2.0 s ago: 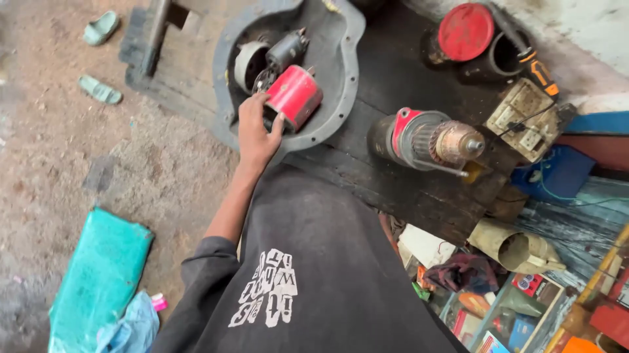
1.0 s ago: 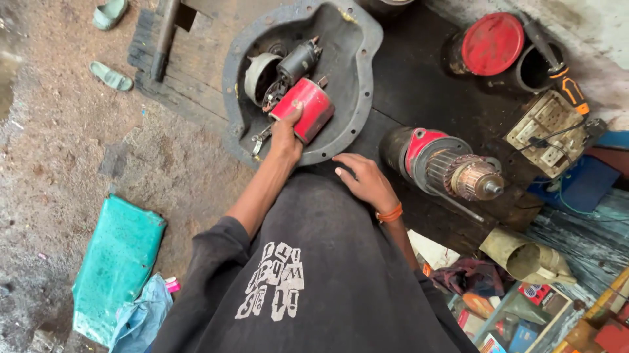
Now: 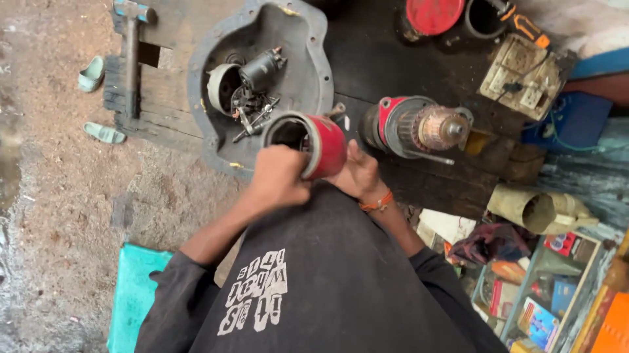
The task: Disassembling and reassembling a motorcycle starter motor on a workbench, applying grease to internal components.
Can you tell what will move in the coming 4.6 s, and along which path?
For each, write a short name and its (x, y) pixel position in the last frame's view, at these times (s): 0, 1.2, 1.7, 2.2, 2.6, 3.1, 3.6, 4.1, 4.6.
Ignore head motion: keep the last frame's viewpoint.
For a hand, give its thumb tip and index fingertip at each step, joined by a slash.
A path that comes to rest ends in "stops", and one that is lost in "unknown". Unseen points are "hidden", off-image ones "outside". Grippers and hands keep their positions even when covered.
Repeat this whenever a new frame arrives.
red cylindrical starter motor housing: (307, 146) (378, 222) (465, 259) (445, 224) (454, 228) (533, 287) (575, 286) (588, 349) outside
dark red checked rag: (489, 242) (489, 242) (489, 242) (467, 247) (526, 256) outside (609, 315) (565, 310) (570, 295)
left hand: (309, 178)/(303, 168) (410, 250)/(431, 191) (459, 258)/(469, 229) (451, 213)/(470, 227) (447, 213)/(475, 214) (513, 284)/(538, 254) (530, 299)/(553, 264) outside/(580, 301) outside
right hand: (352, 143)/(315, 128) (381, 233)/(367, 220) (458, 255)/(458, 243) (461, 265)/(463, 270) (545, 281)/(543, 268) outside outside/(530, 336) (623, 351)/outside outside/(612, 298)

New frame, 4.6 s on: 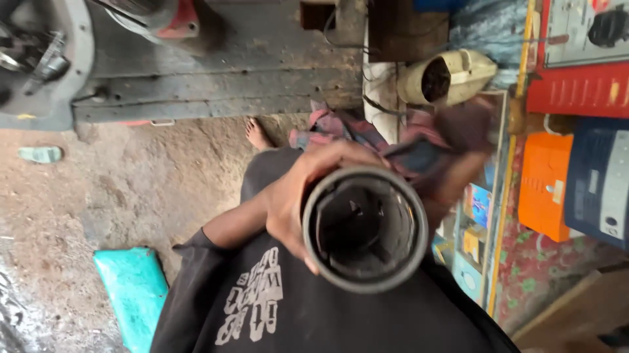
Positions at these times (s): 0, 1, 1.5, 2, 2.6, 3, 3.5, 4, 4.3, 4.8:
red cylindrical starter motor housing: (365, 228) (336, 322) (331, 258) (287, 141) (226, 113) (224, 83) (204, 23) outside (40, 25) outside
dark red checked rag: (403, 145) (344, 162) (320, 135) (320, 147) (246, 35) hidden hidden hidden hidden hidden
left hand: (316, 267)/(381, 159) (296, 331)/(362, 275) (307, 296)/(337, 218) (282, 173)/(275, 83) (184, 89)/(229, 83) (179, 60)/(236, 74) (154, 39)/(209, 86) (89, 73)/(59, 16) (82, 79)/outside (31, 61)/outside
right hand: (475, 145)/(425, 124) (436, 271)/(418, 219) (429, 208)/(385, 170) (306, 161)/(325, 90) (269, 75)/(267, 51) (224, 100)/(226, 48) (196, 75)/outside (78, 31)/outside (56, 18)/outside outside

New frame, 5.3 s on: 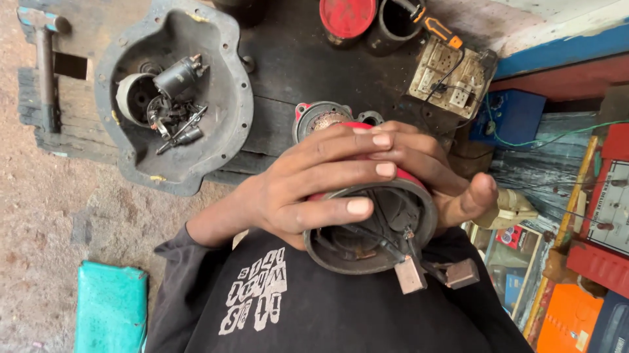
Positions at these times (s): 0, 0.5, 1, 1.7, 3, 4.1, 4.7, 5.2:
red cylindrical starter motor housing: (368, 204) (361, 170) (353, 140) (363, 108) (344, 91) (337, 105) (344, 120) (323, 101)
long thin metal through bolt: (182, 130) (182, 130) (182, 130) (182, 130) (182, 130) (182, 130) (182, 130) (177, 112)
left hand: (352, 241)/(369, 193) (378, 203)/(341, 148) (378, 181)/(333, 134) (407, 159)/(334, 104) (350, 146)/(328, 96) (348, 148)/(323, 98) (351, 158)/(313, 102) (172, 139)/(168, 134)
right hand: (405, 203)/(491, 190) (372, 134)/(463, 87) (356, 130)/(411, 63) (377, 119)/(410, 16) (353, 90)/(366, 36) (353, 146)/(356, 45) (367, 161)/(355, 77) (371, 149)/(380, 123)

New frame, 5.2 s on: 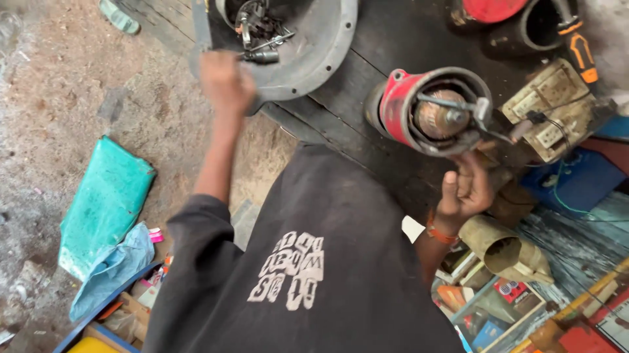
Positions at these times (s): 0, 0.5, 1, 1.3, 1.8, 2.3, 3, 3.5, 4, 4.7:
long thin metal through bolt: (265, 45) (245, 39) (265, 75) (410, 198) (395, 195) (362, 176) (263, 66) (303, 32) (327, 11) (499, 17)
left hand: (247, 70)/(246, 63) (218, 50)/(213, 42) (240, 72)/(258, 60) (375, 205)/(415, 199) (395, 206)/(403, 192) (362, 181)/(366, 171) (243, 54)/(245, 47) (288, 29)/(291, 21) outside (475, 40)/(468, 36)
right hand: (448, 172)/(467, 150) (414, 182)/(418, 169) (419, 196)/(425, 183) (412, 219)/(429, 198) (372, 196)/(371, 192) (355, 175)/(366, 176) (343, 177)/(350, 159) (377, 160)/(386, 146) (419, 153)/(425, 135) (417, 152)/(417, 140)

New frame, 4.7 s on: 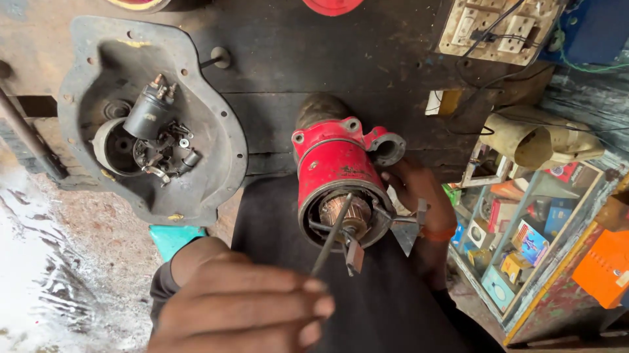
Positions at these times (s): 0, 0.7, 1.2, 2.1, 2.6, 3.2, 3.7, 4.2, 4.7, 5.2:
red cylindrical starter motor housing: (341, 193) (341, 193) (352, 194) (350, 201) (349, 199) (349, 197) (352, 198) (352, 201) (353, 201) (359, 193)
long thin metal through bolt: (332, 235) (387, 208) (410, 225) (417, 245) (414, 261) (384, 231) (364, 208) (364, 202) (362, 203) (367, 226)
left hand: (307, 341)/(301, 328) (360, 224)/(374, 214) (362, 214)/(398, 187) (341, 226)/(326, 179) (342, 225)/(329, 178) (342, 225)/(328, 178) (342, 223)/(328, 176) (344, 224)/(327, 178) (346, 228)/(328, 182) (349, 241)/(331, 189)
right hand: (386, 178)/(381, 162) (416, 157)/(424, 144) (468, 222)/(473, 210) (461, 302)/(491, 301) (453, 331)/(492, 347) (411, 283)/(441, 286) (375, 210)/(377, 214) (384, 208)/(371, 203) (382, 203)/(370, 202) (376, 218)/(372, 222)

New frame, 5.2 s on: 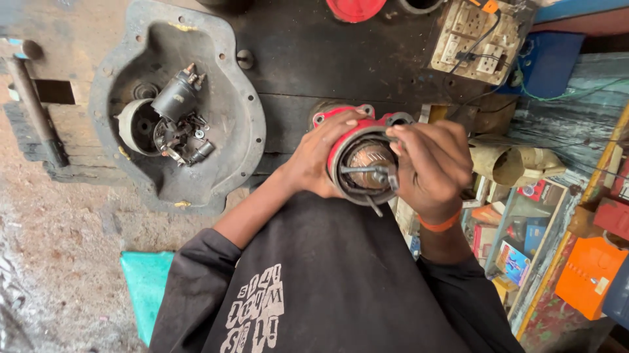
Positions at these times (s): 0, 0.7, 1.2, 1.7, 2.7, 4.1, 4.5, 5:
red cylindrical starter motor housing: (366, 163) (363, 153) (357, 160) (353, 154) (354, 148) (359, 146) (358, 150) (367, 138)
long thin metal through bolt: (390, 138) hidden hidden hidden hidden (420, 184) (538, 252) (380, 181)
left hand: (362, 194)/(355, 123) (352, 192)/(358, 131) (352, 194)/(365, 131) (348, 193)/(356, 130) (353, 180)/(355, 116) (348, 183)/(348, 115) (335, 195)/(338, 135) (309, 196)/(299, 179)
right hand: (397, 134)/(396, 129) (391, 152)/(394, 148) (394, 155)/(397, 149) (405, 157)/(395, 148) (396, 140)/(390, 135) (467, 181)/(464, 180) (606, 293)/(611, 289) (404, 180)/(408, 176)

